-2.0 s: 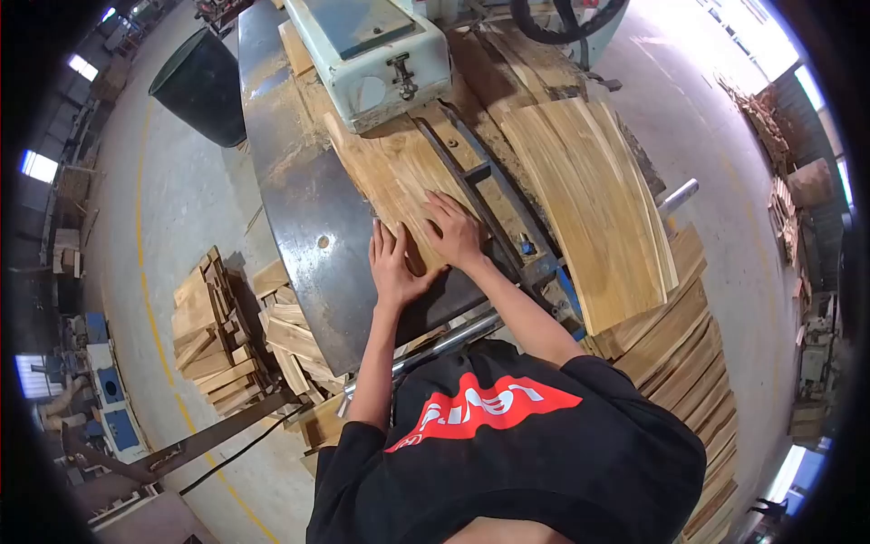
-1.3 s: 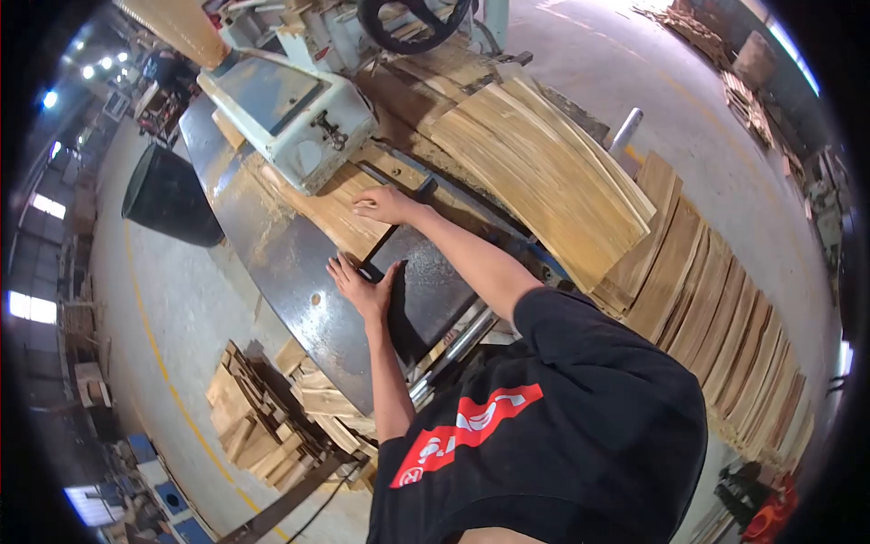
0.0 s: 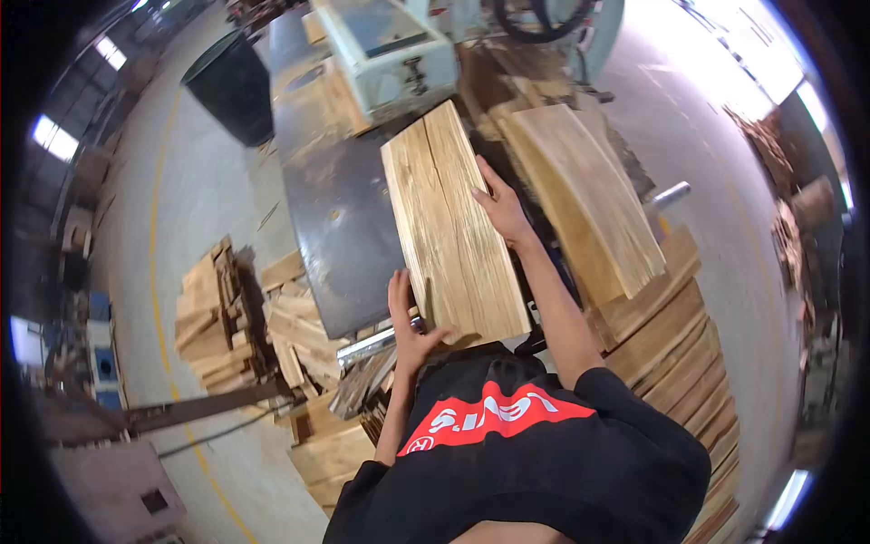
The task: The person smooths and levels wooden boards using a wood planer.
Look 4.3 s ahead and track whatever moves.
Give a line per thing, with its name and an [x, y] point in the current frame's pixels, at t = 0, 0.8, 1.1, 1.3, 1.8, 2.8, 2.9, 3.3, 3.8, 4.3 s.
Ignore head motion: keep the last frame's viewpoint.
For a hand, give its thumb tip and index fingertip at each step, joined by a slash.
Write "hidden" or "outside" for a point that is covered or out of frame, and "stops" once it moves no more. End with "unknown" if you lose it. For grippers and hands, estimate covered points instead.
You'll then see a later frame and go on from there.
wide grained wooden board: [451, 224] [434, 189] [419, 163] [407, 143] [398, 115] [426, 125] stops
pale and golden wooden board: [591, 190] [591, 190] [591, 190] [591, 190] [591, 190] [592, 178] [596, 188] [604, 187] [444, 244] [436, 207]
left hand: [456, 330]/[405, 273] [462, 302]/[437, 249] [453, 275]/[423, 225] [444, 258]/[415, 210] [428, 227]/[381, 183] [404, 208]/[365, 190] [404, 205]/[366, 189] [452, 257]/[411, 232] [466, 352]/[409, 286] [474, 314]/[427, 263]
right hand: [471, 189]/[476, 160] [448, 248]/[446, 224] [440, 219]/[440, 214] [433, 202]/[434, 200] [416, 170]/[420, 173] [587, 225]/[604, 195] [591, 224]/[600, 201] [606, 193]/[611, 190] [477, 225]/[477, 208] [459, 270]/[462, 236]

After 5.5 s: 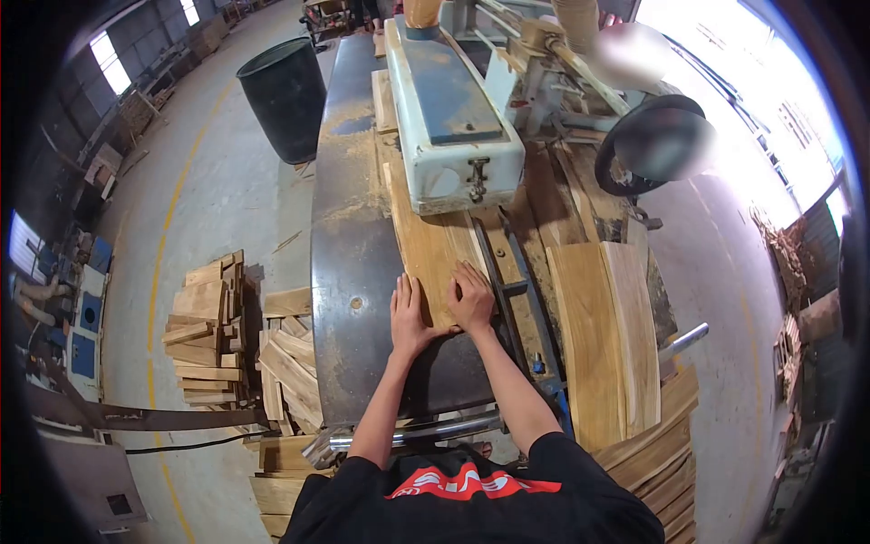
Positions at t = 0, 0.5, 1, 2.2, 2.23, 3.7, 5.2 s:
pale and golden wooden board: [435, 256] [435, 251] [397, 162] [397, 162] [397, 162] hidden hidden
golden brown wooden board: [590, 340] [590, 340] [590, 340] [592, 337] [594, 350] [448, 359] [454, 272]
left hand: [457, 331]/[410, 277] [451, 319]/[408, 277] [450, 312]/[407, 276] [447, 306]/[408, 278] [445, 305]/[408, 278] [471, 455]/[431, 391] [458, 343]/[433, 282]
right hand: [454, 280]/[455, 271] [452, 296]/[455, 274] [596, 361]/[627, 347] [583, 378]/[609, 346] [593, 377]/[606, 347] [495, 408]/[497, 377] [456, 295]/[460, 287]

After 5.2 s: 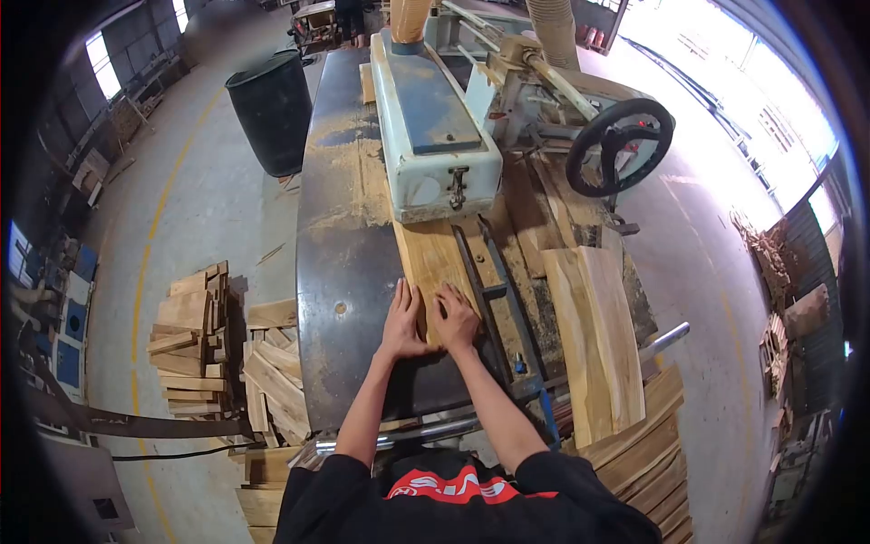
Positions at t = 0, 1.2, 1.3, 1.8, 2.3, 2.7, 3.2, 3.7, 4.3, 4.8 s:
golden brown wooden board: [435, 276] [430, 250] [430, 250] hidden hidden hidden hidden hidden hidden hidden
tapered wooden board: [614, 329] [614, 334] [622, 308] [615, 349] [442, 391] [428, 369] [450, 326] [451, 290] [439, 263] [445, 265]
left hand: [440, 345]/[415, 286] [425, 333]/[406, 308] [425, 334]/[407, 308] [426, 329]/[402, 304] [461, 485]/[407, 413] [443, 453]/[408, 402] [470, 422]/[436, 369] [459, 388]/[427, 329] [445, 334]/[412, 276] [447, 355]/[413, 317]
right hand: [438, 299]/[441, 291] [610, 380]/[623, 373] [624, 378]/[631, 377] [659, 380]/[660, 370] [472, 396]/[474, 377] [472, 391]/[473, 381] [475, 381]/[472, 367] [460, 339]/[459, 328] [443, 284]/[442, 273] [513, 300]/[520, 291]

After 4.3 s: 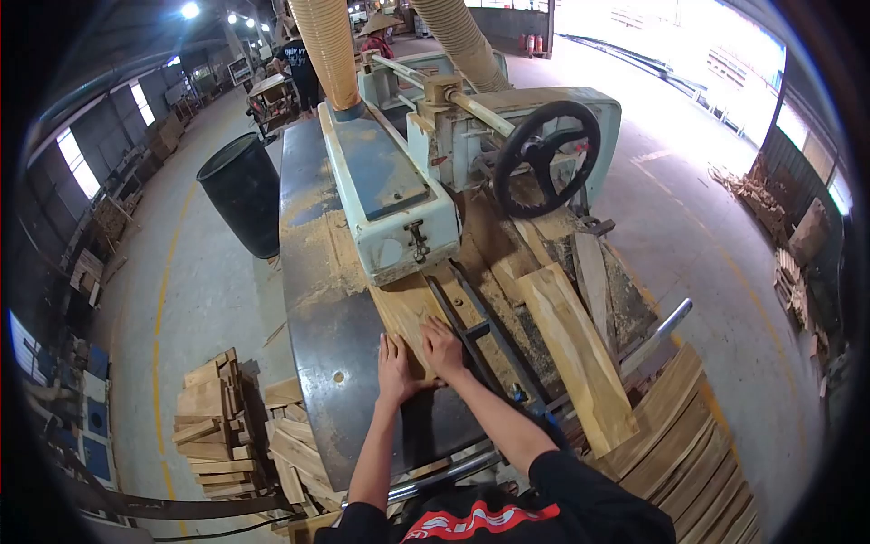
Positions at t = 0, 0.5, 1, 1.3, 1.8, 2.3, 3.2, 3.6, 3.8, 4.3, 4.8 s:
narrow streaked wooden board: [579, 356] [579, 356] [577, 350] [562, 350] [499, 385] [394, 405] [295, 465] [295, 465] [296, 462] [333, 470] [325, 470]
narrow brown wooden board: hidden hidden hidden [592, 392] [592, 392] [592, 392] [589, 369] [568, 371] [536, 380] [371, 431] [282, 440]
left hand: [440, 381]/[395, 335] [445, 401]/[404, 372] [444, 397]/[406, 370] [444, 396]/[405, 370] [423, 400]/[422, 384] [385, 444]/[401, 446] [293, 486]/[305, 491] [302, 488]/[312, 489] [299, 481]/[311, 487] [345, 488]/[348, 492] [329, 513]/[328, 514]
right hand: [427, 335]/[423, 325] [492, 335]/[497, 325] [556, 375]/[590, 336] [547, 347]/[569, 329] [528, 366]/[479, 368] [522, 378]/[531, 360] [581, 420]/[600, 389] [562, 424]/[581, 391] [547, 429]/[547, 407] [443, 438]/[436, 442] [325, 445]/[331, 447]

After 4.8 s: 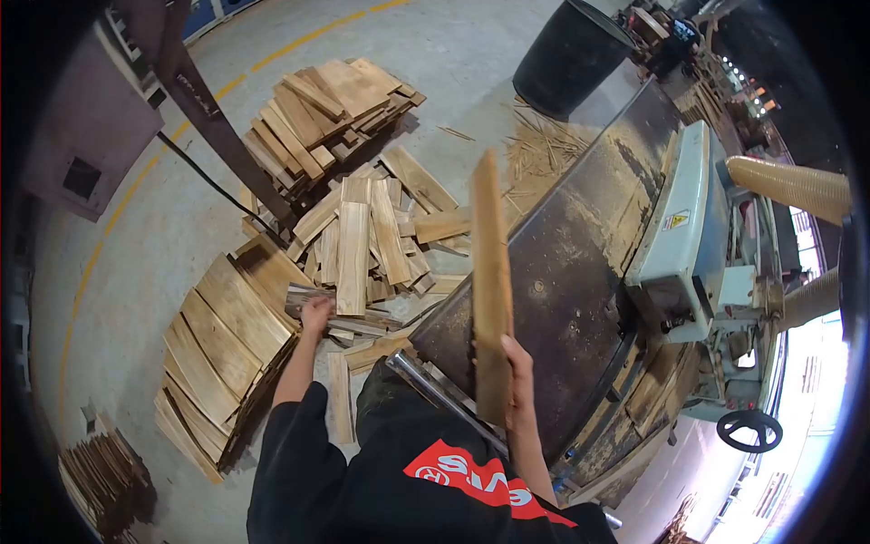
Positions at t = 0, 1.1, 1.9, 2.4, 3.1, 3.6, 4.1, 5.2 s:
narrow brown wooden board: [491, 288] [371, 386] [318, 380] hidden hidden hidden hidden hidden
smooth yellowish wooden board: [276, 269] [276, 269] [276, 269] [276, 269] [270, 261] [281, 248] [260, 240] [255, 309]
left hand: [332, 303]/[327, 300] [354, 489]/[354, 491] [229, 468]/[237, 465] [234, 454]/[245, 451] [256, 392]/[272, 383] [251, 389]/[269, 384] [253, 392]/[269, 386] [261, 380]/[278, 357]
right hand: [504, 338]/[486, 330] [380, 402]/[383, 404] [360, 423]/[368, 428] [291, 371]/[312, 363] [274, 263]/[282, 263] [290, 264]/[305, 262] [270, 247]/[277, 242] [223, 288]/[219, 271]

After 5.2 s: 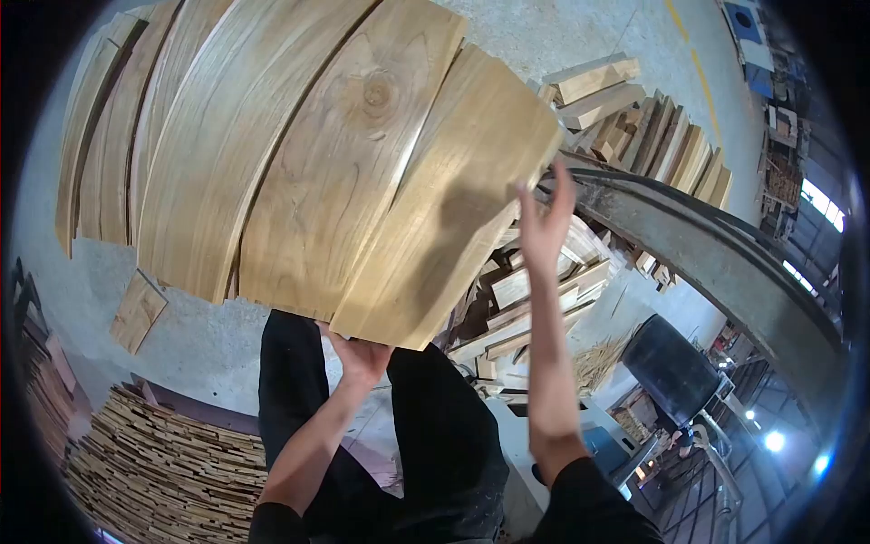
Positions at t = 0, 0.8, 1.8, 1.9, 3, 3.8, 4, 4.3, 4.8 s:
smooth yellowish wooden board: [446, 218] [448, 216] [435, 280] [434, 281] [456, 280] [469, 327] [473, 336] [478, 361] [478, 394]
stack of wide wooden boards: [424, 156] [405, 210] [418, 250] [420, 249] [434, 221] [458, 260] [457, 279] [466, 301] [468, 337]
left hand: [314, 320]/[363, 296] [300, 322]/[334, 294] [272, 334]/[307, 314] [272, 335]/[304, 318] [307, 340]/[338, 325] [315, 349]/[348, 338] [321, 347]/[353, 340] [333, 344]/[367, 340] [330, 362]/[369, 356]
right hand: [519, 184]/[557, 160] [489, 84]/[487, 101] [516, 180]/[512, 185] [524, 182]/[508, 192] [539, 134]/[521, 135] [571, 206]/[546, 206] [581, 230]/[558, 224] [604, 279]/[571, 276] [595, 331]/[576, 321]

